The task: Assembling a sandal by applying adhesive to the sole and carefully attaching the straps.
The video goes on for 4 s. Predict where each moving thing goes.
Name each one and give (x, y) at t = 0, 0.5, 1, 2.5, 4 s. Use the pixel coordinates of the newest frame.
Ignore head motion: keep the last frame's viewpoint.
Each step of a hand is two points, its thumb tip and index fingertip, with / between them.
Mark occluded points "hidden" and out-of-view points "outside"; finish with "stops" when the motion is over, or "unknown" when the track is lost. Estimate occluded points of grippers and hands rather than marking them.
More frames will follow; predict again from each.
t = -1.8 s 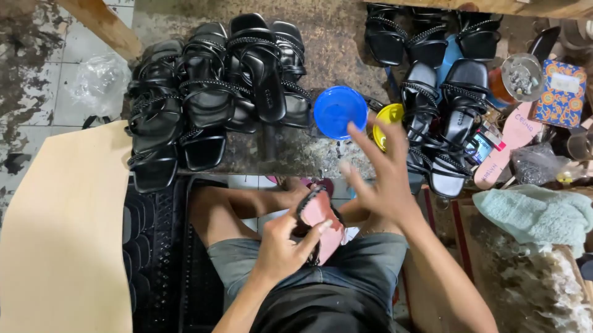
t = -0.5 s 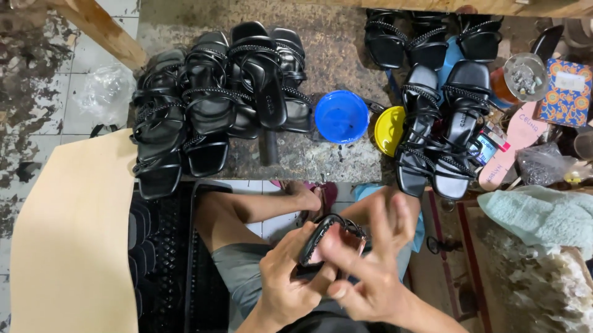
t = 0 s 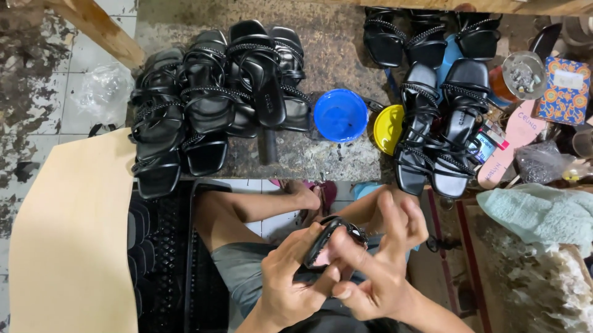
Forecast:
black strappy sandal with pink underside: (329, 253) (328, 259) (327, 268) (320, 278) (311, 279)
left hand: (336, 266)/(318, 225) (342, 264)/(321, 225) (344, 271)/(330, 211) (324, 278)/(326, 217) (319, 280)/(328, 211)
right hand: (344, 285)/(338, 232) (353, 266)/(344, 228) (344, 291)/(325, 246) (342, 277)/(333, 229) (337, 297)/(331, 233)

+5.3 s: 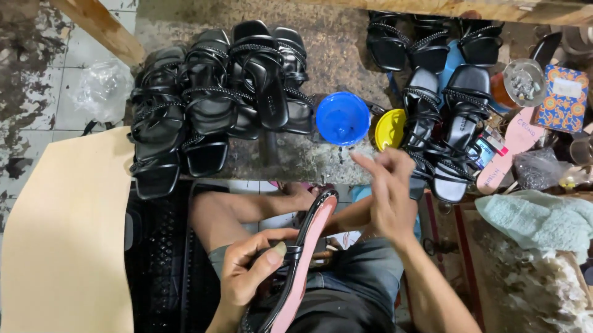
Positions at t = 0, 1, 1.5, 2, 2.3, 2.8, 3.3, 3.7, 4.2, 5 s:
black strappy sandal with pink underside: (296, 266) (333, 285) (332, 283) (323, 274) (302, 265) (300, 262) (332, 282) (334, 286) (332, 282) (296, 269)
left hand: (277, 250)/(269, 269) (314, 291)/(314, 296) (316, 280)/(321, 290) (307, 268)/(292, 291) (291, 252)/(282, 272) (283, 246)/(272, 271) (314, 280)/(323, 283) (322, 283)/(323, 288) (314, 280)/(326, 275) (278, 248)/(268, 270)
right hand: (380, 176)/(356, 156) (364, 297)/(358, 243) (354, 294)/(358, 241) (334, 302)/(334, 250) (343, 155)/(349, 136) (364, 177)/(350, 167) (357, 303)/(344, 252) (353, 311)/(344, 267) (348, 321)/(338, 281) (354, 158)/(346, 158)

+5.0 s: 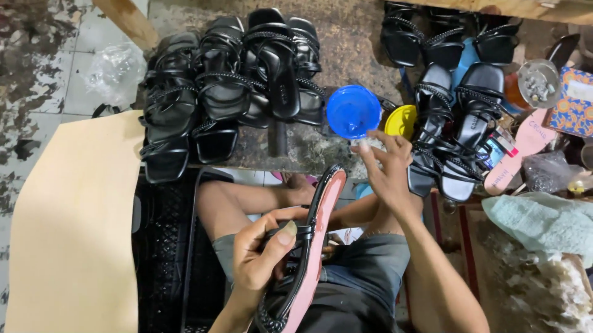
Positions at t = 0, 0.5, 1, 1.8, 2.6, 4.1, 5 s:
black strappy sandal with pink underside: (306, 252) (337, 259) (344, 265) (345, 261) (333, 248) (313, 214) (344, 226)
left hand: (289, 230)/(278, 251) (320, 253)/(339, 236) (329, 262)/(347, 240) (329, 258)/(344, 236) (320, 239)/(325, 237) (300, 249)/(303, 221) (318, 263)/(334, 242)
right hand: (366, 148)/(357, 148) (360, 309)/(339, 268) (362, 316)/(343, 279) (367, 321)/(346, 285) (358, 302)/(358, 291) (383, 223)/(353, 201) (372, 302)/(340, 266)

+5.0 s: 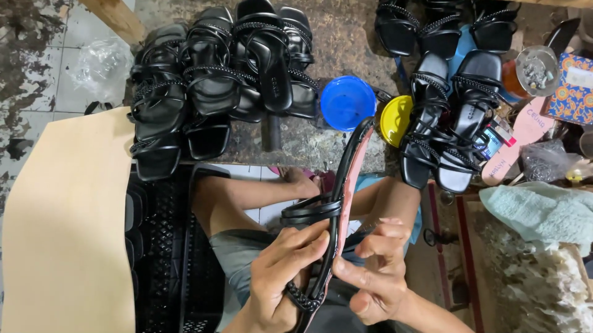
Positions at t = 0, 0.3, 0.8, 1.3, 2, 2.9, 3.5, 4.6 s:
black strappy sandal with pink underside: (335, 222) (333, 221) (334, 221) (314, 214) (329, 212) (339, 227) (345, 231) (339, 227)
left hand: (310, 260)/(325, 238) (309, 258)/(324, 233) (312, 257)/(328, 232) (312, 243)/(311, 213) (320, 248)/(324, 213) (319, 259)/(338, 227) (324, 256)/(343, 227) (323, 251)/(342, 217)
right hand: (365, 298)/(333, 262) (354, 317)/(326, 278) (348, 311)/(332, 273) (350, 135)/(356, 115) (359, 306)/(335, 266) (354, 320)/(335, 280) (368, 325)/(347, 277) (365, 329)/(340, 286)

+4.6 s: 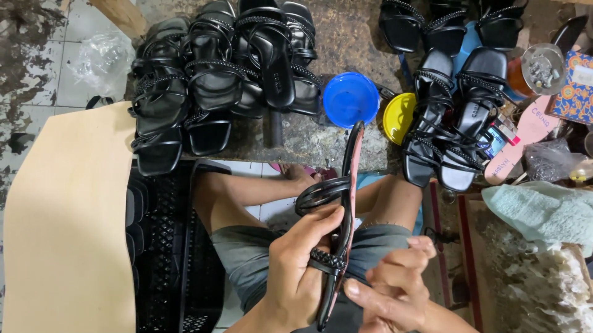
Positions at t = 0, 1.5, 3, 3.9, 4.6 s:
black strappy sandal with pink underside: (341, 222) (312, 201) (336, 215) (327, 215) (282, 217)
left hand: (324, 245)/(345, 212) (296, 216)/(309, 188) (321, 227)/(339, 200) (315, 212)/(331, 195) (276, 225)/(282, 200)
right hand: (367, 324)/(342, 281) (341, 125)/(350, 105) (338, 326)/(319, 279) (359, 226)/(352, 199) (376, 152)/(353, 145)

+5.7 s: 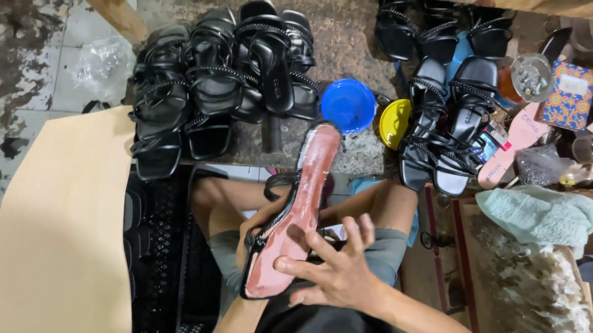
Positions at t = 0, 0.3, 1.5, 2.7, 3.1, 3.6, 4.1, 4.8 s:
black strappy sandal with pink underside: (294, 213) (294, 201) (295, 188) (305, 197) (305, 199) (316, 213) (291, 240) (301, 150)
left hand: (284, 206)/(306, 196) (293, 191)/(312, 179) (294, 181)/(298, 170) (294, 195)/(315, 178) (296, 193)/(323, 180) (303, 210)/(336, 209) (293, 231)/(309, 234) (324, 238)/(309, 204)
right hand: (294, 296)/(284, 255) (289, 298)/(279, 244) (363, 184)/(341, 167) outside/(304, 251) (314, 315)/(292, 251) (299, 332)/(295, 263) (369, 197)/(369, 171) (336, 223)/(362, 180)

